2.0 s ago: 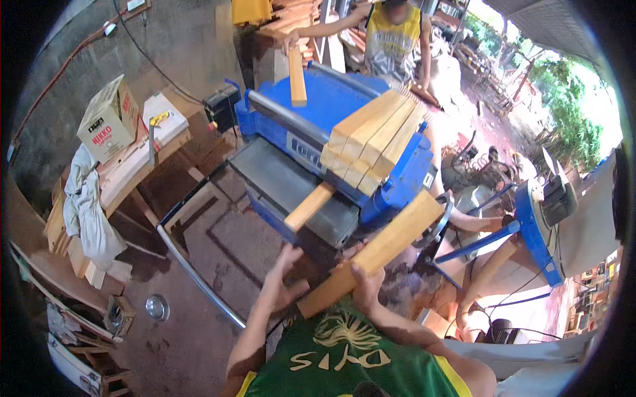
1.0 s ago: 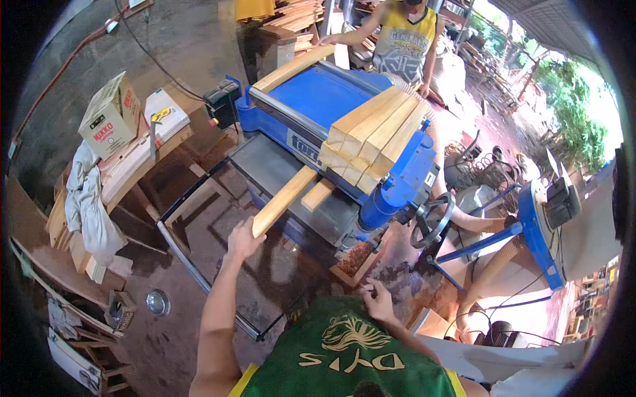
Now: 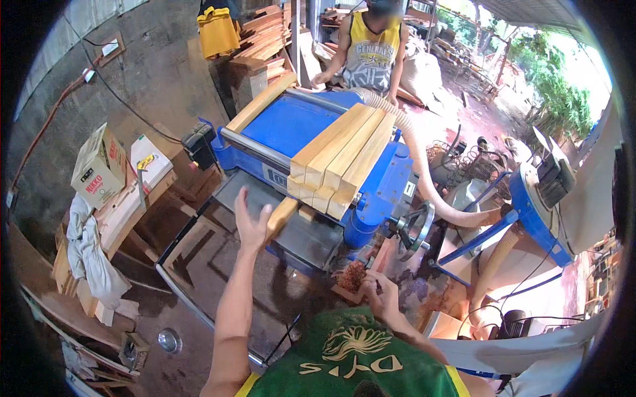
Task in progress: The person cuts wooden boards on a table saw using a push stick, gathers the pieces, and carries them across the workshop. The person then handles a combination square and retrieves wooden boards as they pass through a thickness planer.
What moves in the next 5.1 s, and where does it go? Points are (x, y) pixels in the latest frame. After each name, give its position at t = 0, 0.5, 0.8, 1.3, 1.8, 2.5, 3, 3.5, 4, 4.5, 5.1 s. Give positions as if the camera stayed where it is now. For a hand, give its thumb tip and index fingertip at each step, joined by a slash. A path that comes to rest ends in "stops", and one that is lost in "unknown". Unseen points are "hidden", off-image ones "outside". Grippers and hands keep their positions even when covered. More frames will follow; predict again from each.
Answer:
pale wooden board: (323, 137) (323, 137) (327, 136) (290, 153) (224, 212) (283, 252) (294, 239) (299, 232) (305, 228) stops
pale wooden board: (354, 145) (354, 145) (354, 145) (354, 145) (354, 145) (354, 145) (354, 145) (354, 145) (354, 145) (364, 151) (294, 163)
pale wooden board: (339, 141) (339, 141) (339, 141) (339, 141) (339, 141) (339, 141) (339, 141) (339, 141) (339, 141) (349, 142) (279, 158)
left hand: (271, 208)/(245, 189) (304, 176)/(304, 154) (304, 172)/(301, 155) (262, 171)/(249, 166) (191, 265)/(190, 259) (250, 283)/(247, 282) (268, 260)/(257, 259) (273, 234)/(254, 228) (358, 198)/(317, 146) (356, 185)/(330, 154) (242, 229)/(248, 211)
right hand: (367, 282)/(368, 272) (372, 286)/(375, 274) (373, 293)/(375, 281) (372, 297)/(374, 287) (366, 301)/(367, 292) (354, 308)/(354, 299) (366, 300)/(366, 290) (369, 292)/(371, 282) (372, 289)/(373, 278) (368, 290)/(368, 281) (355, 282)/(353, 278)

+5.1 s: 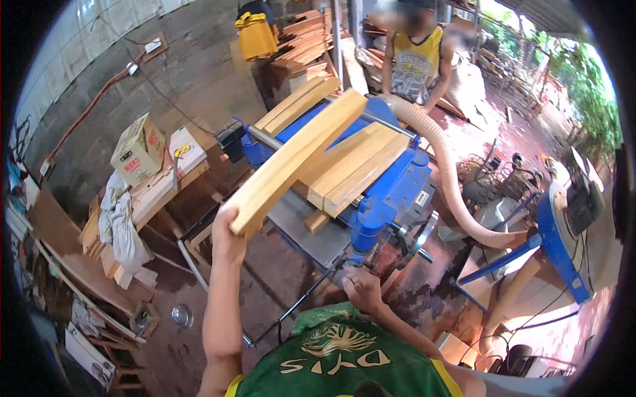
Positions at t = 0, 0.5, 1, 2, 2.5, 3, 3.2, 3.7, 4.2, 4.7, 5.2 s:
pale wooden board: (300, 161) (263, 273) (282, 275) (274, 256) (279, 259) (290, 244) (293, 243) (258, 236) (270, 233) (258, 223) (258, 223)
pale wooden board: (289, 156) (261, 268) (283, 270) (255, 254) (257, 249) (260, 248) (261, 249) (264, 247) (262, 246) (265, 249) (270, 247)
pale wooden board: (283, 187) (247, 267) (266, 271) (240, 244) (244, 238) (249, 236) (250, 237) (253, 236) (250, 234) (254, 241) (255, 236)
left hand: (233, 209)/(245, 196) (245, 330)/(235, 322) (249, 307)/(260, 308) (219, 275)/(231, 280) (223, 270)/(237, 279) (228, 271)/(241, 278) (228, 271)/(243, 279) (235, 272)/(246, 278) (235, 266)/(246, 274) (238, 266)/(248, 272) (242, 256)/(248, 247)
right hand: (344, 280)/(343, 276) (244, 305)/(246, 299) (265, 295)/(267, 294) (269, 275)/(278, 273) (272, 286)/(286, 283) (303, 268)/(305, 270) (308, 265)/(313, 272) (255, 276)/(269, 267) (265, 249)/(288, 241) (236, 276)/(245, 281) (249, 275)/(253, 278)

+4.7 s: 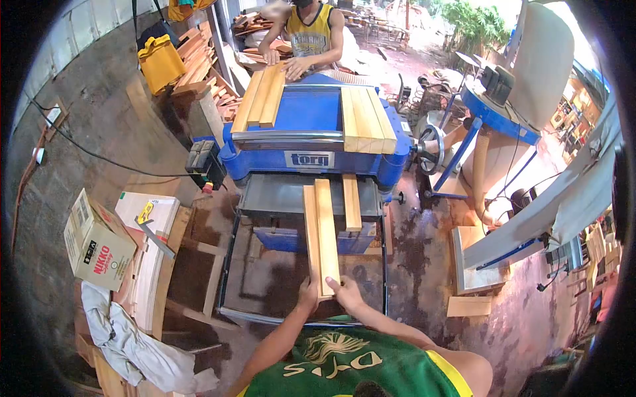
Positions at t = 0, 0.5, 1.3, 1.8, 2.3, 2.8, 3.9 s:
pale wooden board: (327, 236) (330, 231) (331, 211) (331, 207) (331, 201) (330, 197) hidden
pale wooden board: (311, 237) (311, 231) (315, 215) (315, 213) (315, 212) (314, 207) (313, 183)
pale wooden board: (383, 118) (383, 118) (383, 118) (383, 118) (383, 118) (383, 118) (384, 138)
pair of pale wooden boards: (359, 117) (359, 117) (359, 117) (359, 117) (359, 117) (359, 117) (361, 135)
left hand: (314, 272)/(322, 273) (311, 260)/(303, 252) (313, 232)/(308, 226) (313, 230)/(308, 228) (312, 231)/(303, 233) (312, 220)/(296, 221) (362, 163)/(345, 158)
right hand: (328, 278)/(332, 279) (334, 269)/(333, 272) (330, 231)/(332, 237) (328, 225)/(336, 235) (331, 223)/(348, 232) (358, 269)/(372, 262) (384, 159)/(372, 162)

